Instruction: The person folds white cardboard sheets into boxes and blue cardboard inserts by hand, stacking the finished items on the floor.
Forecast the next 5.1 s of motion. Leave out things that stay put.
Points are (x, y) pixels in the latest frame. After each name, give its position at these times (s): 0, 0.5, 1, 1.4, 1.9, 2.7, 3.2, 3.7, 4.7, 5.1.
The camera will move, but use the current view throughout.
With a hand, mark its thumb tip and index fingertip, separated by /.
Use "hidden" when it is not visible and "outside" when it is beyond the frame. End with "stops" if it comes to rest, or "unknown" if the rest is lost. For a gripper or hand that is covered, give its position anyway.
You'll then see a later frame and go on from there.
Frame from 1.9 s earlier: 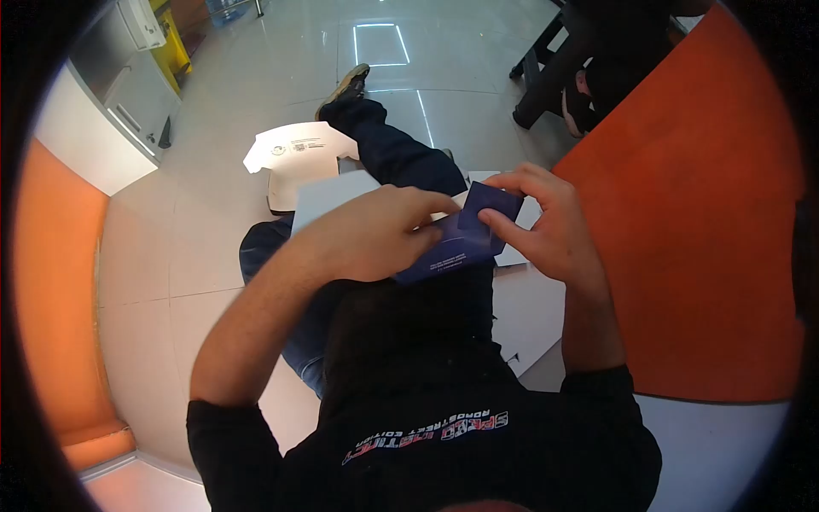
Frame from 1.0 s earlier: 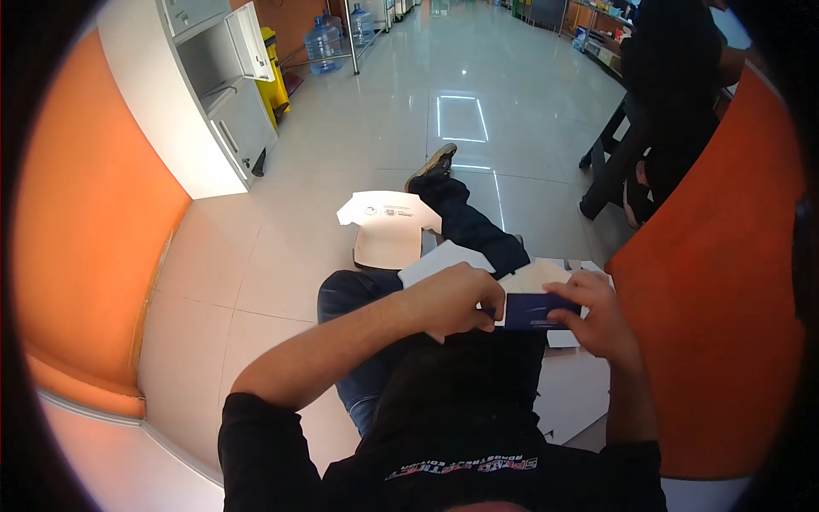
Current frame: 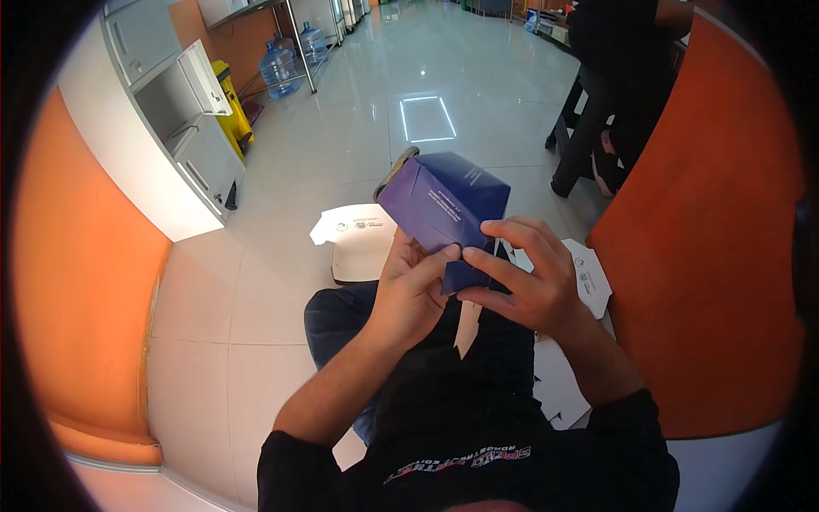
blue and white cardboard food box: (448, 224) (439, 239) (432, 242) (420, 232) (417, 243) (417, 242) (359, 249) (363, 216) (348, 247) (348, 245)
nested stack of blue and white cardboard boxes: (361, 250) (361, 250) (361, 250) (361, 250) (361, 250) (361, 250) (361, 250) (361, 250) (346, 276) (340, 272)
left hand: (441, 230)/(438, 200) (411, 240)/(430, 220) (406, 249)/(417, 221) (408, 251)/(427, 221) (368, 239)/(407, 225) (416, 248)/(439, 229) (434, 277)/(425, 242) (343, 257)/(353, 244) (323, 262)/(319, 261) (313, 261)/(310, 258)
right hand: (468, 291)/(469, 250) (483, 312)/(500, 231) (493, 306)/(483, 282) (455, 288)/(451, 266) (457, 295)/(453, 278) (454, 276)/(459, 235) (429, 274)/(435, 230) (405, 216)/(410, 201) (366, 254)/(372, 222) (379, 260)/(372, 248)

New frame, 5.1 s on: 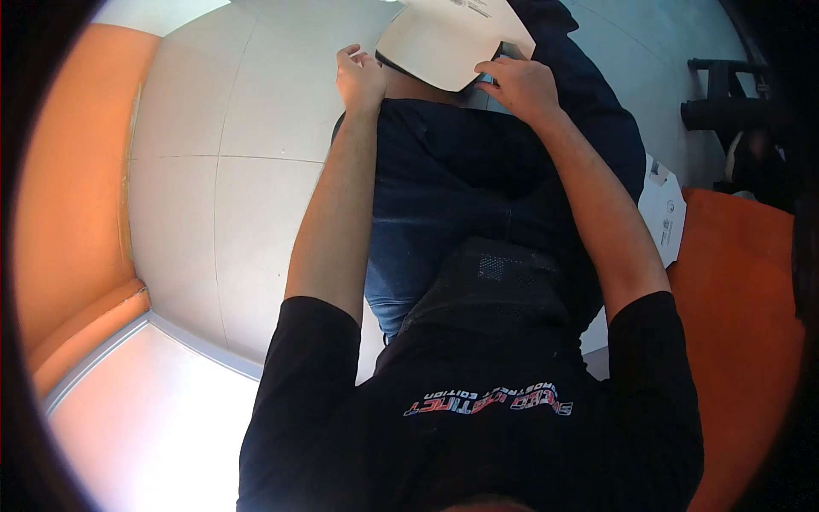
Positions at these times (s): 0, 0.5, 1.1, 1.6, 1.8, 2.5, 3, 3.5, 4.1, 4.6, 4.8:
blue and white cardboard food box: (442, 45) (445, 32) (429, 19) (464, 7) outside outside (507, 10) (535, 202) (517, 193) (507, 178) (505, 177)
nested stack of blue and white cardboard boxes: (409, 77) (433, 67) (418, 55) (432, 29) (430, 10) (432, 4) (410, 24) (391, 143) (412, 153) (415, 143) (420, 144)
left hand: (370, 52)/(364, 46) (429, 72)/(430, 64) (428, 75)/(431, 64) (451, 78)/(410, 46) (471, 48)/(421, 21) (442, 26)/(413, 1) (426, 31)/(377, 2) (391, 182)/(343, 159) (430, 225)/(397, 190) (427, 215)/(401, 176) (431, 215)/(411, 177)
right hand: (485, 85)/(480, 64) (456, 50)/(458, 38) (449, 44)/(447, 37) (443, 47)/(453, 34) (445, 26)/(462, 18) (468, 5)/outside (453, 59)/(478, 49) (487, 277)/(512, 243) (472, 244)/(497, 211) (455, 224)/(465, 206) (446, 222)/(457, 205)

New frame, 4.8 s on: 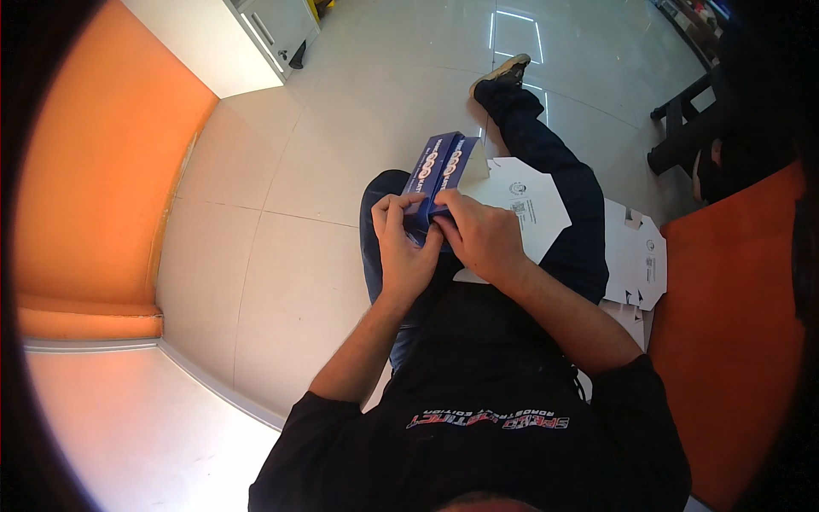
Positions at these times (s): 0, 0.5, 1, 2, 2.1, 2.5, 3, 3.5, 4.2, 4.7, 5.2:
blue and white cardboard food box: (471, 182) (485, 192) (483, 188) (484, 187) (484, 188) (485, 187) (498, 180) (495, 185) stops
nested stack of blue and white cardboard boxes: (425, 182) (443, 184) (440, 182) (441, 175) (441, 176) (440, 172) (438, 185) (437, 189) (440, 187) (448, 171) (446, 173)
left hand: (432, 223)/(419, 193) (445, 218)/(423, 188) (455, 222)/(418, 184) (457, 233)/(417, 176) (456, 230)/(415, 173) (457, 228)/(417, 173) (456, 222)/(418, 152) (451, 228)/(421, 156) (455, 232)/(424, 167) (462, 230)/(422, 168) (467, 225)/(425, 166)
right hand: (439, 214)/(445, 200) (474, 235)/(483, 214) (473, 235)/(476, 207) (466, 235)/(456, 201) (466, 233)/(457, 201) (467, 231)/(458, 199) (468, 228)/(459, 172) (469, 235)/(462, 180) (471, 238)/(460, 190) (472, 233)/(460, 194) (468, 232)/(459, 191)

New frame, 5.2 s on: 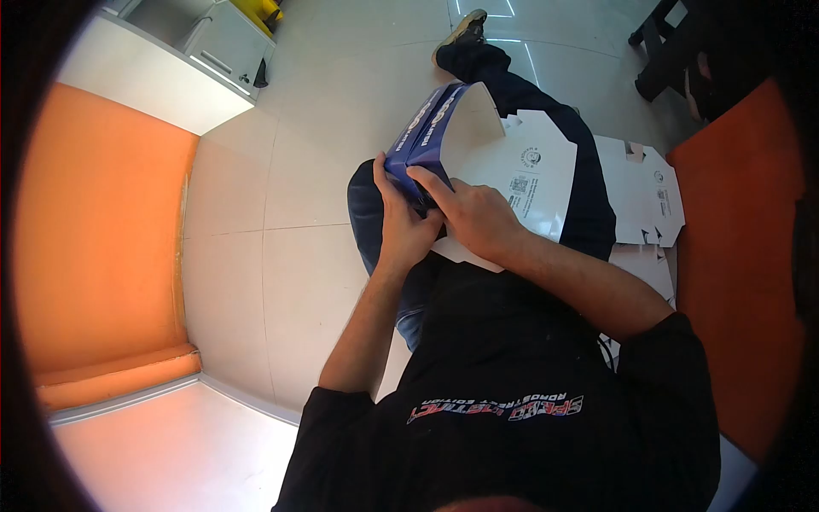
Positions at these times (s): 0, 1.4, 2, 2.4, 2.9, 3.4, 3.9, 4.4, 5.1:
blue and white cardboard food box: (454, 154) (430, 138) (415, 148) (446, 184) (423, 178) (425, 203) (397, 209) (404, 183) (390, 187)
nested stack of blue and white cardboard boxes: (404, 151) (374, 155) (351, 178) (365, 220) (388, 215) (399, 234) (373, 247) (379, 211) (360, 206)
left hand: (440, 198)/(381, 151) (367, 193)/(382, 153) (406, 273)/(402, 201) (411, 301)/(277, 181) (331, 184)/(360, 143) (342, 202)/(372, 183) (337, 189)/(338, 178) (373, 207)/(329, 174) (401, 257)/(386, 223)
right hand: (441, 206)/(417, 167) (441, 220)/(405, 192) (475, 270)/(450, 129) (453, 270)/(419, 215) (427, 166)/(434, 103) (445, 249)/(450, 245) (413, 263)/(422, 254) (414, 194)/(427, 207) (395, 203)/(407, 211)

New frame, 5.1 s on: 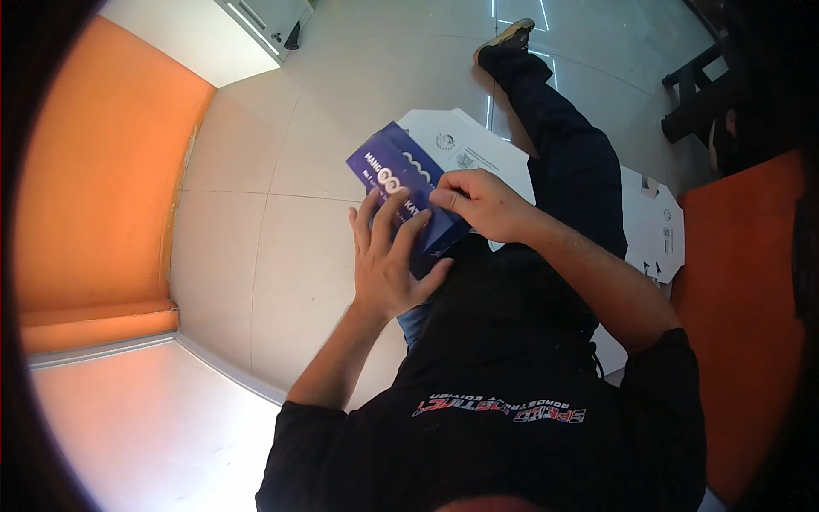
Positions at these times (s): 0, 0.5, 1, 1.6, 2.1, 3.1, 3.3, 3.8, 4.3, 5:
blue and white cardboard food box: (433, 173) (431, 170) (433, 167) (429, 171) (428, 166) (426, 170) (417, 159) (408, 155) (421, 159) (436, 152)
nested stack of blue and white cardboard boxes: (397, 186) (391, 182) (396, 185) (392, 187) (388, 174) (392, 201) (367, 185) (376, 195) (383, 193) (398, 172)
left hand: (430, 246)/(424, 209) (442, 235)/(441, 201) (426, 241)/(433, 214) (434, 238)/(436, 212) (445, 232)/(443, 210) (335, 164)/(373, 158) (387, 222)/(295, 153) (416, 244)/(341, 177) (420, 241)/(351, 174) (384, 213)/(354, 197)
right hand: (435, 190)/(442, 201) (450, 223)/(446, 212) (450, 205)/(449, 198) (446, 215)/(445, 208) (450, 210)/(448, 205) (448, 214)/(435, 181) (454, 220)/(443, 181) (414, 187)/(399, 143) (413, 194)/(405, 168) (408, 186)/(404, 165)

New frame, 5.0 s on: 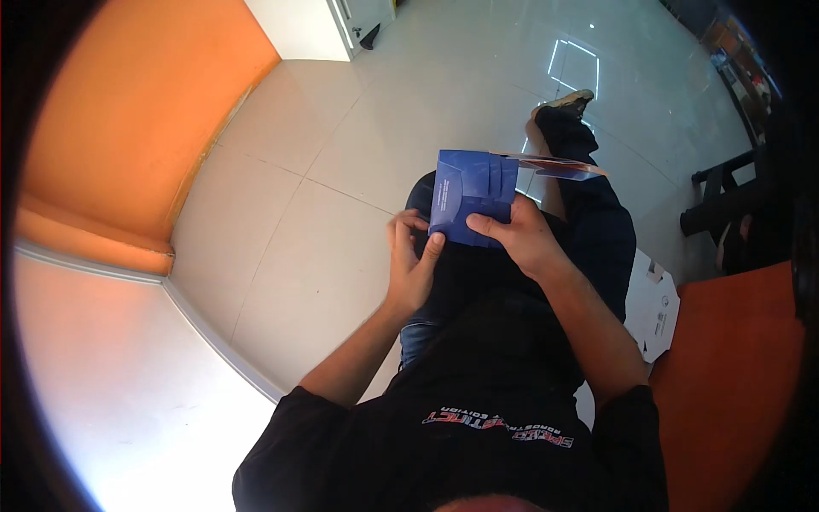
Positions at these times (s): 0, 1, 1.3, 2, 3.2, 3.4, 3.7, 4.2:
blue and white cardboard food box: (499, 192) (486, 197) (462, 198) (503, 141) (508, 149) (500, 145) (498, 143) (508, 146)
nested stack of blue and white cardboard boxes: (461, 198) (441, 213) (420, 212) (476, 169) (540, 161) (528, 152) stops
left hand: (436, 230)/(409, 207) (451, 285)/(409, 152) (446, 251)/(402, 159) (464, 148)/(442, 133) (471, 146)/(469, 139) (474, 143)/(472, 134) (483, 124)/(472, 117) (513, 125)/(512, 132)
right hand: (470, 214)/(469, 194) (465, 222)/(456, 205) (487, 171)/(460, 183) (524, 185)/(520, 163) (547, 149)/(559, 144) (545, 147)/(568, 143) (535, 157)/(546, 147) (521, 146)/(539, 150)

